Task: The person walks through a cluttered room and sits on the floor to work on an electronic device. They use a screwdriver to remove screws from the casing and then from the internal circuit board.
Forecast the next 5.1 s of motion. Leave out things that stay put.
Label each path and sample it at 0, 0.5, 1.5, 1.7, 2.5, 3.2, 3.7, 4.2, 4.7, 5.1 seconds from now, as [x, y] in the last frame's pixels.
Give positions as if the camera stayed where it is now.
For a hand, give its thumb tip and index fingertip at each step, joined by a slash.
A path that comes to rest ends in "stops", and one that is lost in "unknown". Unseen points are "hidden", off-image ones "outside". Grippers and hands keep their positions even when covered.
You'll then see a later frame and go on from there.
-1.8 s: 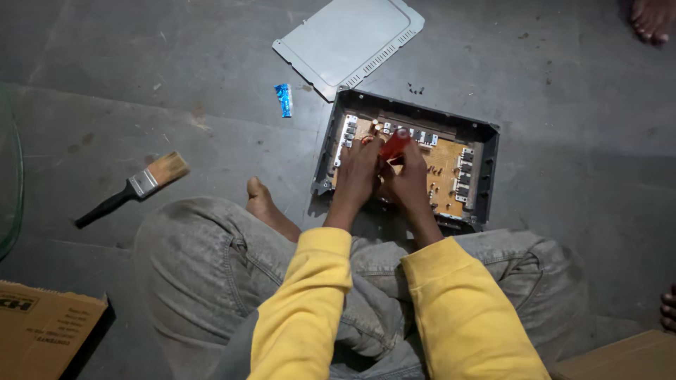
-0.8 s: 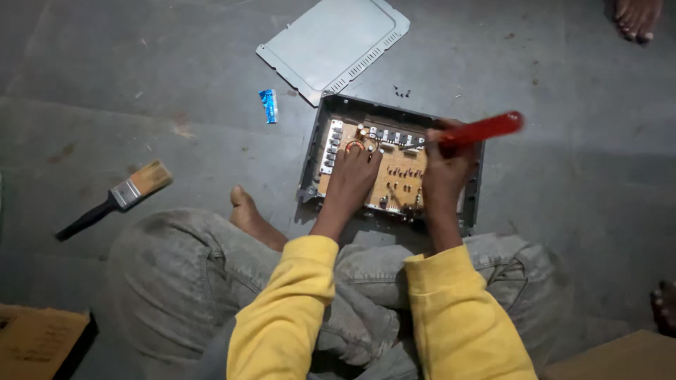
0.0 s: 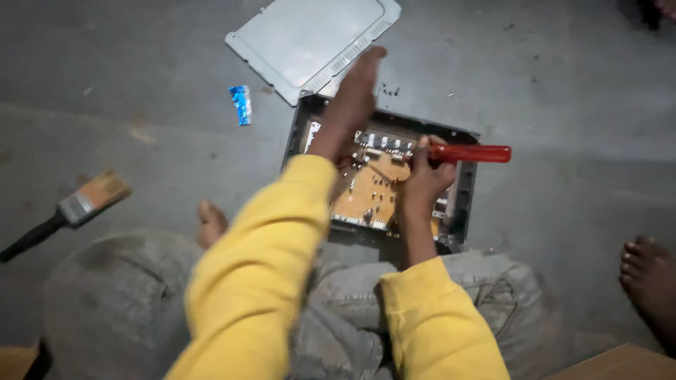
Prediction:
red-handled screwdriver: [446, 153] [350, 82] [321, 79] [312, 74] [291, 64] [325, 91] [334, 90] [330, 69] [369, 100] [380, 153]
left hand: [356, 91]/[379, 58] [304, 140]/[308, 115] [306, 127]/[308, 108] [309, 134]/[308, 111] [308, 110]/[299, 93] [309, 104]/[308, 93] [307, 108]/[303, 89] [304, 119]/[304, 95] [307, 123]/[307, 103] [308, 120]/[310, 101]
right hand: [422, 140]/[424, 141] [329, 100]/[339, 91] [302, 95]/[321, 77] [306, 37]/[319, 34] [315, 15]/[298, 38] [307, 100]/[322, 84] [314, 101]/[324, 91] [310, 97]/[326, 79] [333, 116]/[341, 104] [346, 153]/[353, 149]

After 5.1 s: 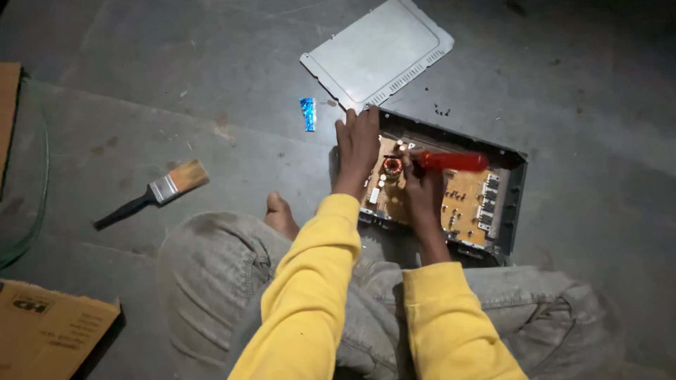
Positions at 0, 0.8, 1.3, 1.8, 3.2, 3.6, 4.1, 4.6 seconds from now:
red-handled screwdriver: [435, 160] [407, 134] [389, 131] [379, 127] [382, 113] [376, 124] [394, 134] [384, 129]
left hand: [370, 129]/[373, 112] [370, 125]/[372, 121] [370, 133]/[372, 124] [347, 138]/[342, 135] [363, 155]/[372, 142] [368, 149]/[368, 144] [367, 158]/[371, 145] [371, 153]/[368, 143]
right hand: [403, 159]/[410, 156] [383, 147]/[392, 138] [375, 146]/[385, 138] [372, 146]/[379, 136] [405, 71]/[387, 86] [371, 128]/[385, 104] [373, 146]/[388, 125] [367, 145]/[379, 134]

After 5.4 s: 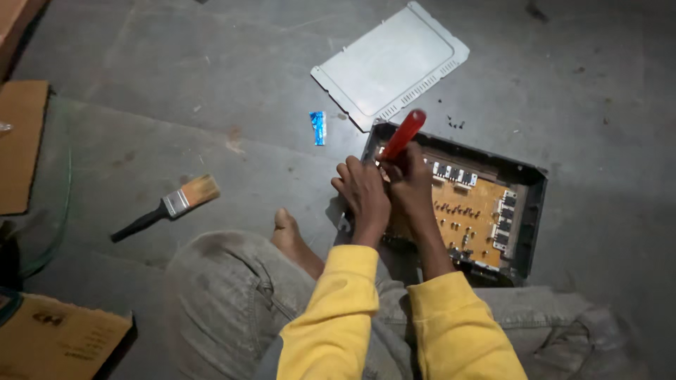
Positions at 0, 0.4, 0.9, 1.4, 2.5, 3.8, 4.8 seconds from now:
red-handled screwdriver: [398, 141] [520, 137] [538, 172] [519, 172] [390, 165] [371, 162] [364, 162]
left hand: [376, 175]/[376, 174] [377, 175]/[375, 176] [406, 129]/[406, 139] [445, 100]/[447, 88] [359, 191]/[367, 183] [363, 200]/[366, 193] [370, 203]/[358, 195]
right hand: [385, 164]/[391, 148] [475, 138]/[496, 130] [502, 160]/[519, 162] [483, 160]/[496, 163] [375, 184]/[392, 170] [377, 124]/[372, 148] [379, 140]/[372, 141]

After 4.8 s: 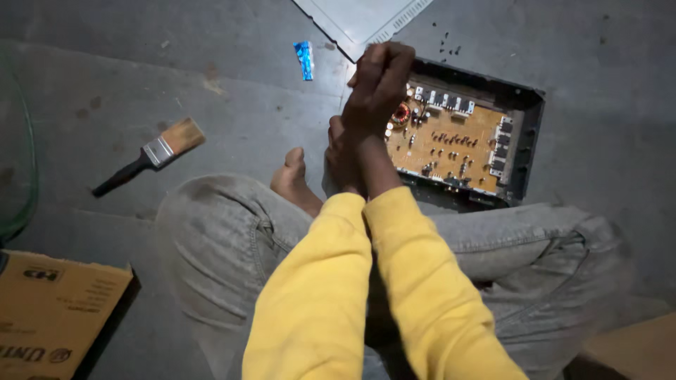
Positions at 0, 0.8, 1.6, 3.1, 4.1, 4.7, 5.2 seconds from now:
red-handled screwdriver: [364, 79] [372, 63] [578, 170] [562, 168] [572, 155] [567, 138] [572, 145]
left hand: [368, 133]/[354, 125] [366, 124]/[351, 120] [370, 103]/[366, 100] [490, 172]/[502, 164] [499, 177]/[508, 163] [504, 161]/[509, 151] [526, 160]/[535, 146]
right hand: [382, 49]/[373, 54] [378, 38]/[375, 50] outside/[643, 141] [658, 151]/[630, 161] [654, 131]/[630, 144] [647, 125]/[596, 125] [665, 127]/[614, 132]

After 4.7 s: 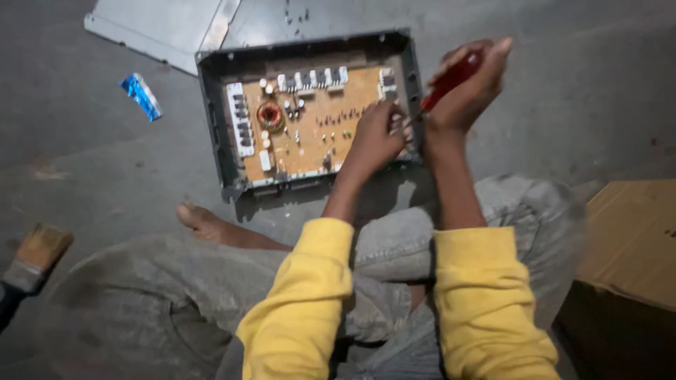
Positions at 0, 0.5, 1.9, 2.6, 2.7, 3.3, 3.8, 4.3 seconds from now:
red-handled screwdriver: [439, 90] [446, 96] [451, 102] [465, 42] [456, 55] [445, 55] [449, 58] [437, 68]
left hand: [401, 126]/[402, 113] [420, 118]/[421, 102] [398, 131]/[400, 119] [395, 137]/[401, 121] [394, 140]/[404, 120] [392, 124]/[398, 115] [374, 96]/[368, 97] [395, 102]/[395, 87]
right hand: [507, 50]/[463, 64] [524, 46]/[480, 67] [414, 113]/[430, 102] [430, 69]/[436, 67] [421, 73]/[426, 71] [413, 75]/[418, 73] [414, 77]/[420, 76] [405, 79]/[418, 76]

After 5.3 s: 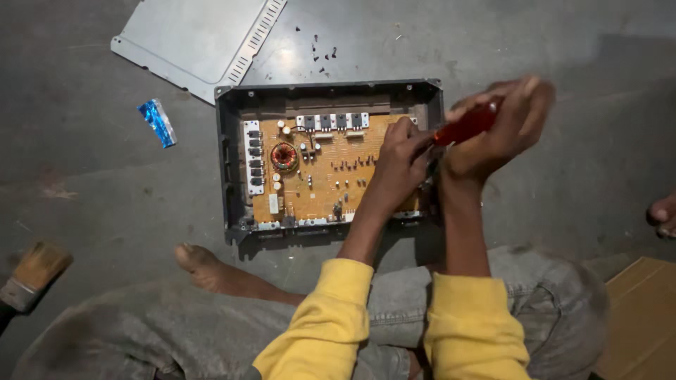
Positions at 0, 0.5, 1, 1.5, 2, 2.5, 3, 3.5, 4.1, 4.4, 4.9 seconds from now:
red-handled screwdriver: [456, 131] [465, 132] [462, 139] [466, 125] [531, 108] [514, 58] [476, 71] [459, 78] [454, 87] stops
left hand: [426, 150]/[434, 133] [430, 141]/[425, 132] [422, 151]/[424, 133] [403, 159]/[418, 138] [419, 136]/[429, 135] [419, 131]/[420, 134] [400, 138]/[408, 126] [408, 129]/[404, 120] [422, 119]/[423, 109] [422, 119]/[421, 109] [427, 114]/[439, 90]
right hand: [537, 88]/[496, 96] [435, 127]/[468, 111] [428, 141]/[452, 129] [436, 144]/[456, 133] [482, 116]/[500, 108] [471, 80]/[474, 78] [446, 89]/[452, 86] [432, 94]/[449, 88] [502, 36]/[473, 65] [525, 28]/[469, 66] [533, 27]/[473, 57]

